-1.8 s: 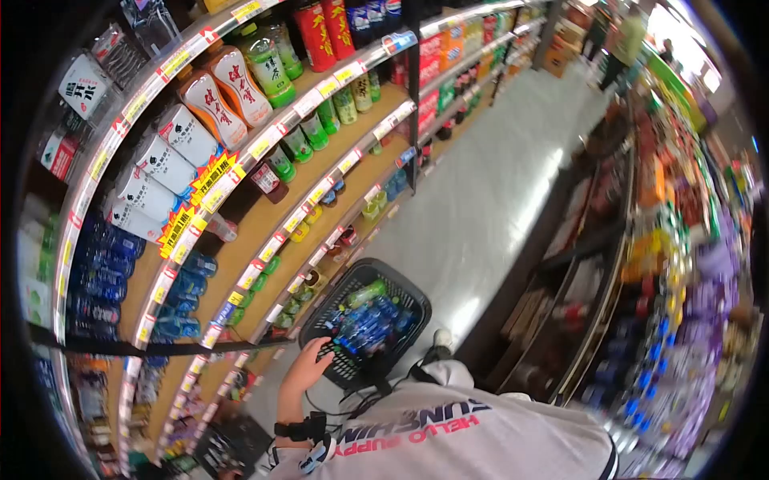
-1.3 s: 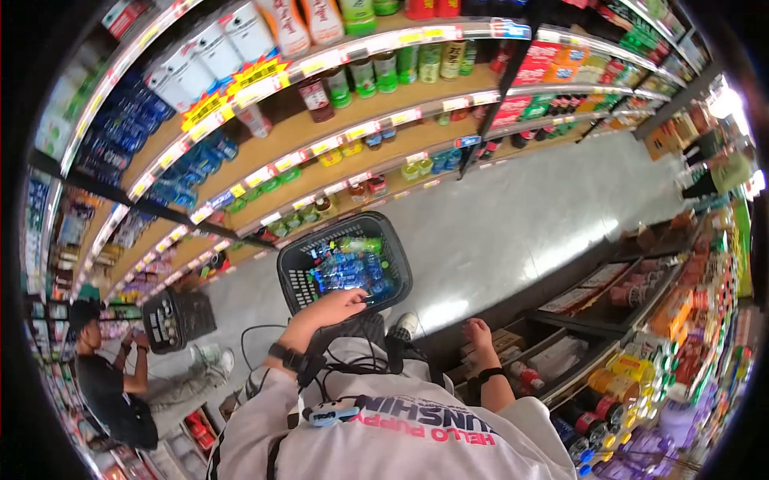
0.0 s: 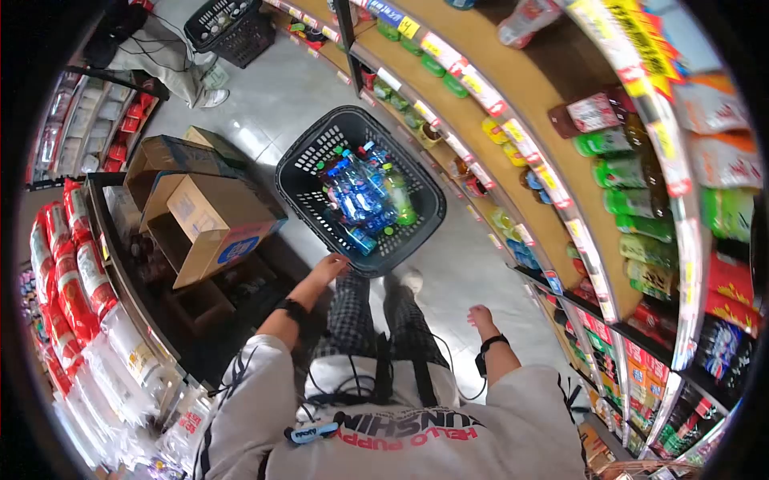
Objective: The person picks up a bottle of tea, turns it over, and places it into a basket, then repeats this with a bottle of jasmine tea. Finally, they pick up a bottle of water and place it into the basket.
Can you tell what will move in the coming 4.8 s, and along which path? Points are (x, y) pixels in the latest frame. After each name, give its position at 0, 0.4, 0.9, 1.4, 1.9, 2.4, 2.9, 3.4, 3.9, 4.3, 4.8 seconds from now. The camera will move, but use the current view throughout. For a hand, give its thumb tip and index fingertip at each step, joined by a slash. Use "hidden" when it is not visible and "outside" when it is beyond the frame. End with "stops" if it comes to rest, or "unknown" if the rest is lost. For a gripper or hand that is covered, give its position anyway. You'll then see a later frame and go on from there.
blue Mizone drink bottle: (365, 200) (358, 187) (352, 187) (376, 226) (530, 283) hidden (515, 63) hidden hidden hidden hidden
left hand: (346, 260)/(350, 260) (353, 188)/(360, 195) (348, 198)/(352, 199) (351, 272)/(376, 247) (405, 453)/(469, 324) unknown
right hand: (467, 306)/(466, 307) (367, 203)/(374, 191) (347, 198)/(365, 185) (357, 264)/(399, 227) (511, 417)/(582, 331) unknown

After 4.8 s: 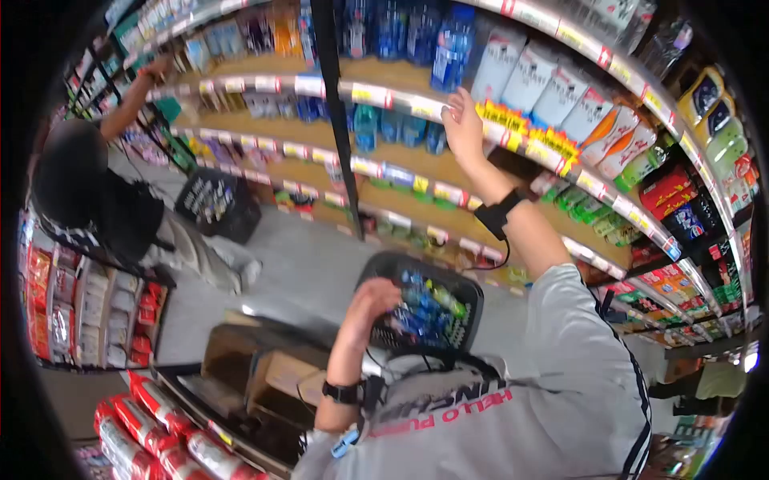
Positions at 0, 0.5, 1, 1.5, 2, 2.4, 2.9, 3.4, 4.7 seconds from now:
blue Mizone drink bottle: hidden (407, 319) (407, 319) (404, 317) (432, 298) (425, 179) (403, 47) (409, 39) (431, 44)
left hand: (377, 290)/(389, 284) (399, 308)/(404, 306) (409, 323)/(410, 328) (402, 325)/(402, 327) (436, 312)/(429, 302) (427, 209)/(401, 173) (413, 64)/(394, 43) (418, 48)/(398, 39) (551, 301)/(553, 286)
right hand: (441, 107)/(455, 95) (468, 321)/(466, 320) (437, 332)/(438, 326) (409, 328)/(417, 315) (438, 313)/(445, 289) (429, 192)/(440, 151) (408, 73)/(426, 51) (417, 87)/(432, 64) (645, 407)/(647, 407)

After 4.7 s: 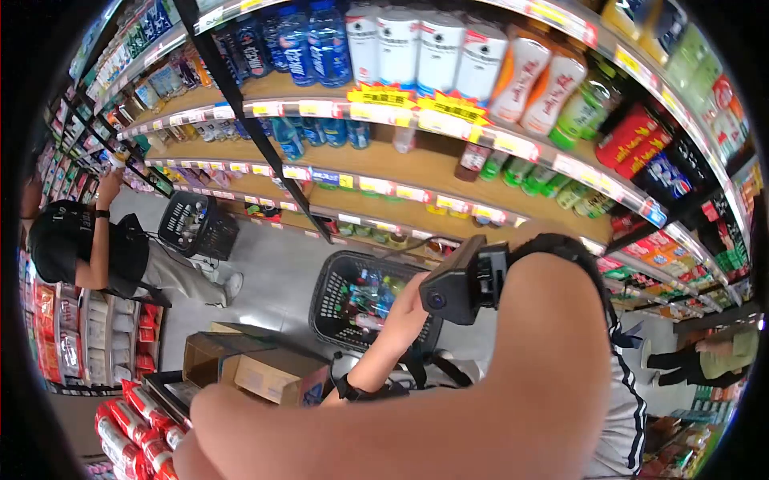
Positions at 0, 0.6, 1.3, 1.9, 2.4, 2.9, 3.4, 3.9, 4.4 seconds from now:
green tea bottle: (394, 286) (394, 286) (394, 286) (394, 286) (398, 289) (452, 302) (615, 247) (633, 137) (615, 127)
left hand: (437, 293)/(441, 275) (521, 351)/(533, 338) (459, 350)/(467, 340) (394, 319)/(395, 321) (400, 296)/(402, 295) (468, 314)/(452, 301) (601, 266)/(617, 218) (625, 179)/(621, 150) (605, 190)/(598, 177)
right hand: outside outside outside/(551, 479) (420, 326)/(423, 319) (410, 301)/(414, 296) (457, 320)/(465, 300) (605, 254)/(624, 233) (620, 154)/(634, 143) (610, 134)/(627, 135)

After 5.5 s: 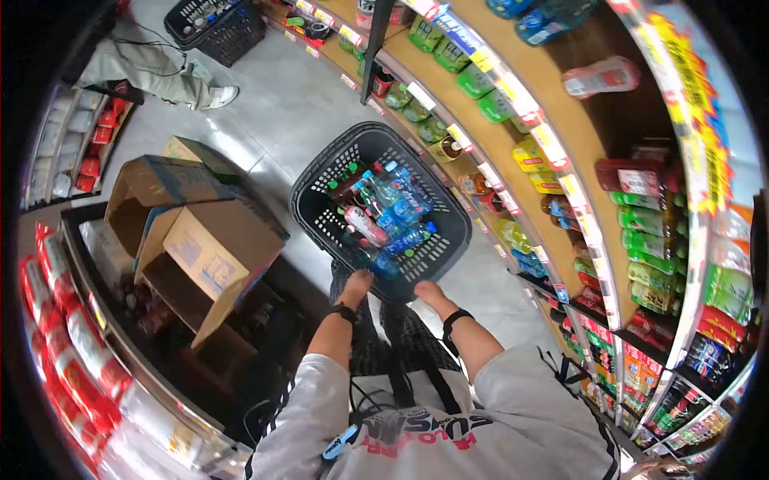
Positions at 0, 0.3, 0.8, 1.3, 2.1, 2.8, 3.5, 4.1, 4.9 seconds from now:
teal electrolyte water bottle: (390, 199) (381, 198) (376, 195) (415, 282) (636, 460) (544, 32) outside stops
left hand: (370, 273)/(370, 274) (369, 221)/(372, 221) (351, 224)/(354, 223) (402, 306)/(419, 259) outside (493, 60)/(488, 53) (327, 91)/(349, 98) (277, 145)/(294, 140) (370, 321)/(371, 309)
right hand: (412, 290)/(413, 287) (384, 212)/(394, 196) (386, 199)/(388, 187) (418, 311)/(440, 279) unknown

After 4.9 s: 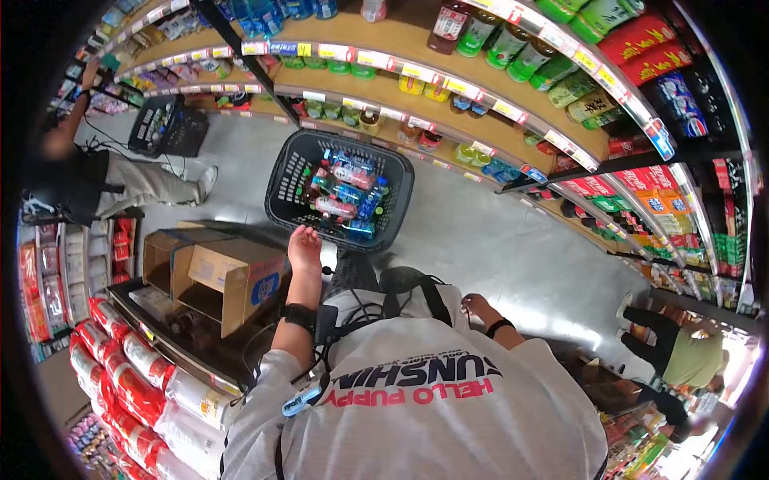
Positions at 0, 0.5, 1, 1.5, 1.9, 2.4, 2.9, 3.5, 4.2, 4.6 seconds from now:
teal electrolyte water bottle: (346, 192) (346, 192) (339, 195) (345, 201) (372, 202) (441, 171) (531, 131) (484, 154) (389, 132) (311, 93)
left hand: (302, 231)/(303, 224) (311, 206)/(316, 202) (327, 190)/(331, 190) (322, 208)/(326, 210) (348, 210)/(349, 206) (486, 271)/(467, 189) (621, 380)/(632, 257) (577, 417)/(565, 258) (393, 382)/(425, 187) (205, 223)/(276, 104)
right hand: (459, 301)/(458, 300) (413, 228)/(414, 227) (334, 185)/(333, 176) (333, 195)/(336, 175) (359, 205)/(359, 173) (491, 258)/(508, 166) (710, 339)/(722, 234) (715, 301)/(686, 185) (529, 101)/(405, 7) (268, 25)/(246, 9)

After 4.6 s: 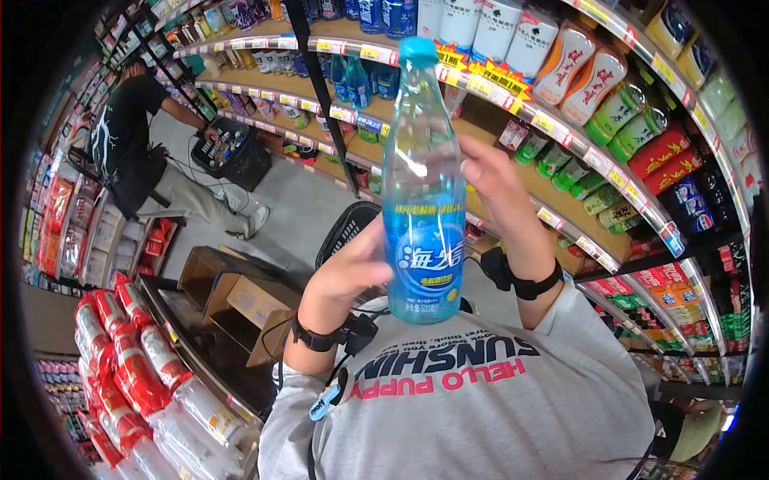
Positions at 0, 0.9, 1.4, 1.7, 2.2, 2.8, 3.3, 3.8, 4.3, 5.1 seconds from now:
teal electrolyte water bottle: (423, 192) (379, 159) (363, 76) (365, 75) (366, 78) hidden hidden hidden hidden (377, 86)
left hand: (394, 276)/(426, 206) (372, 188)/(373, 164) (367, 95)/(367, 94) (362, 89)/(362, 94) (370, 167)/(374, 166) (400, 275)/(403, 275) (392, 292)/(383, 291) (389, 294)/(382, 302) (392, 280)/(390, 282) (401, 280)/(376, 251)
right hand: (458, 167)/(428, 132) (379, 175)/(392, 158) (368, 95)/(381, 80) (371, 94)/(385, 81) (370, 88)/(389, 73) (415, 272)/(422, 266) (400, 294)/(408, 297) (394, 308)/(399, 297) (394, 297)/(398, 282) (426, 299)/(421, 286)

